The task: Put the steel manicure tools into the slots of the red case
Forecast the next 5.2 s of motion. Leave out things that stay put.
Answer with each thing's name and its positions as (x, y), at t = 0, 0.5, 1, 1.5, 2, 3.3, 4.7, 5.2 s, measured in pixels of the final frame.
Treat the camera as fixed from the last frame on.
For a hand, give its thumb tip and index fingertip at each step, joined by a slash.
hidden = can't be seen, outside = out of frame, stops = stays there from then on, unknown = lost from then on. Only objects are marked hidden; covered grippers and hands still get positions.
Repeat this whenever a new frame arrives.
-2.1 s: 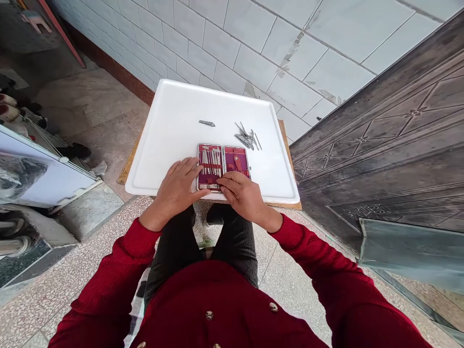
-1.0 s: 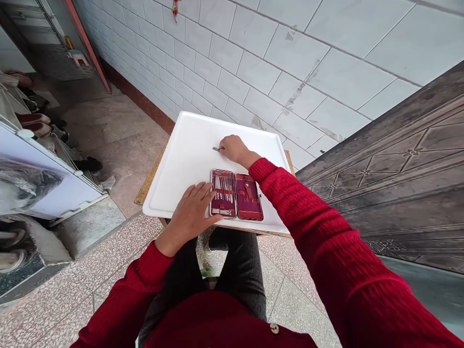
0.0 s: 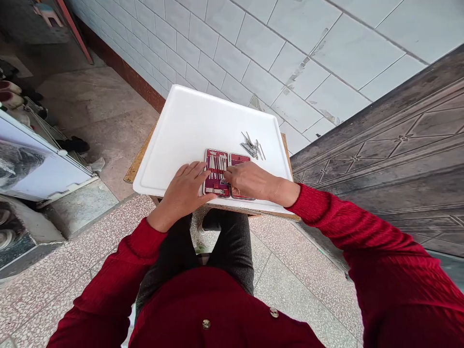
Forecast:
steel nail clipper: (224, 182) (218, 186) (215, 188) (211, 184) hidden (211, 183) stops
left hand: (214, 194)/(212, 173) (213, 193)/(210, 172) (213, 193)/(211, 173) (211, 190)/(210, 171) (208, 186)/(208, 169) (227, 149)/(227, 152) stops
right hand: (232, 183)/(230, 187) (224, 187)/(224, 189) (216, 187)/(215, 190) (213, 186)/(210, 187) (211, 184)/(211, 186) (262, 148)/(257, 146) (256, 147)/(256, 153) (258, 145)/(262, 155)

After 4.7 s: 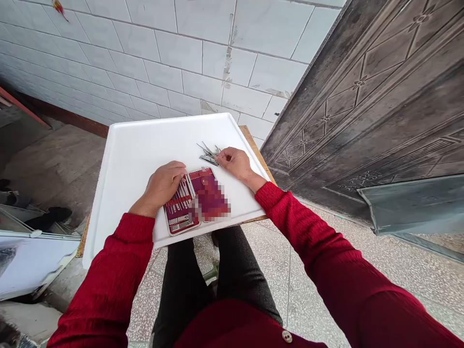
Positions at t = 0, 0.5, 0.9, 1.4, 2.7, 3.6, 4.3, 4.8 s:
slim steel manicure stick: hidden hidden (222, 154) (222, 152) (213, 182) (212, 187) hidden hidden
right hand: (217, 158)/(220, 163) (218, 155)/(226, 164) (224, 153)/(225, 158) (219, 151)/(224, 155) (205, 173)/(209, 171) (207, 177)/(211, 182) (224, 154)/(222, 158) (219, 151)/(221, 156)

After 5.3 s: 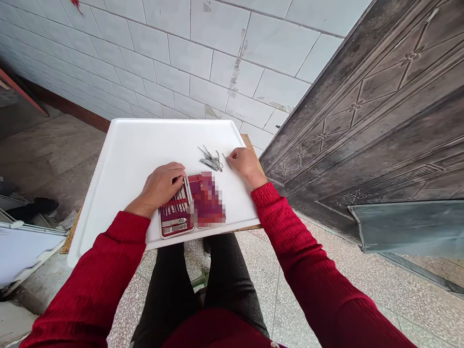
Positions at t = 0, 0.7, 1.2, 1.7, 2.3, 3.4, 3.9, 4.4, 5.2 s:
thin steel manicure pick: (225, 159) (225, 162) (223, 161) (225, 159) (225, 160) (223, 158) (224, 159) (212, 181) (211, 188)
right hand: (231, 159)/(230, 162) (228, 159)/(228, 162) (224, 163)/(227, 160) (228, 164)/(230, 165) (228, 165)/(229, 163) (227, 162)/(228, 163) (227, 164)/(226, 161) (207, 180)/(206, 170) (211, 185)/(206, 176)

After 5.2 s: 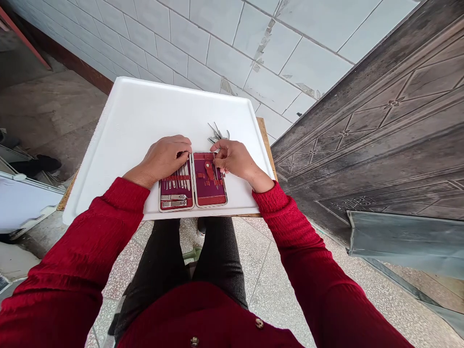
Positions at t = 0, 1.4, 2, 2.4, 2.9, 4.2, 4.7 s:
long thin steel manicure tool: (212, 129) (212, 129) (212, 129) (210, 128) (213, 118) (217, 166) (217, 168)
right hand: (215, 164)/(211, 155) (217, 155)/(215, 158) (228, 141)/(227, 145) (217, 129)/(218, 132) (215, 118)/(217, 123) (209, 160)/(212, 154) (211, 160)/(216, 161)

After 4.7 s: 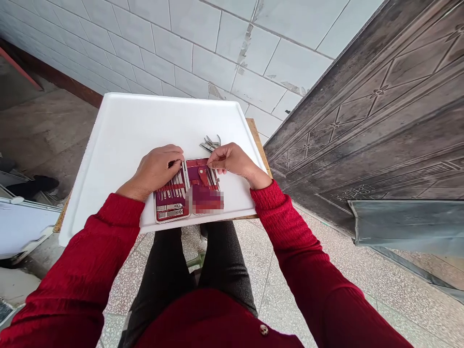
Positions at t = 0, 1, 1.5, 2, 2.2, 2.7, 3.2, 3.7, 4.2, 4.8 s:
right hand: (204, 167)/(209, 167) (212, 155)/(216, 152) (221, 150)/(221, 154) (222, 151)/(222, 154) (227, 143)/(226, 146) (233, 143)/(230, 145) (232, 149)/(225, 149) (224, 149)/(221, 152) (219, 148)/(217, 152) (212, 138)/(215, 142)

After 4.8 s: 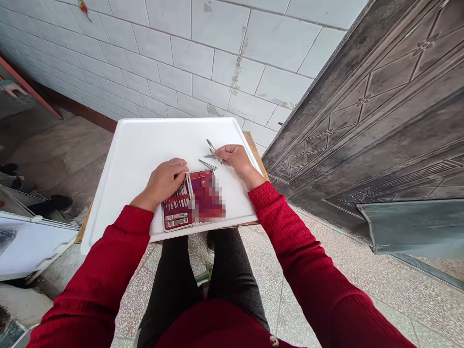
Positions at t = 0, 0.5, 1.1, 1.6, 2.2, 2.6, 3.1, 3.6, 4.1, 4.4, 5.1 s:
steel cuticle nipper: (213, 151) (197, 163) (195, 169) (188, 169) (194, 171) (196, 171) (197, 174) (197, 179) stops
left hand: (184, 171)/(189, 174) (201, 161)/(198, 169) (195, 160)/(195, 168) (188, 159)/(189, 165) (195, 163)/(194, 167) (196, 163)/(198, 166) (199, 167)/(198, 163) (194, 172)/(195, 171) (189, 177)/(191, 182) (189, 178)/(193, 183) (189, 179)/(197, 182)
right hand: (212, 152)/(216, 156) (202, 167)/(201, 172) (202, 165)/(205, 166) (203, 184)/(206, 182) (203, 183)/(205, 181) (203, 183)/(204, 182) (205, 180)/(206, 180) (206, 190)/(208, 190) (206, 191)/(209, 196) (218, 158)/(215, 159) (211, 166)/(210, 168)

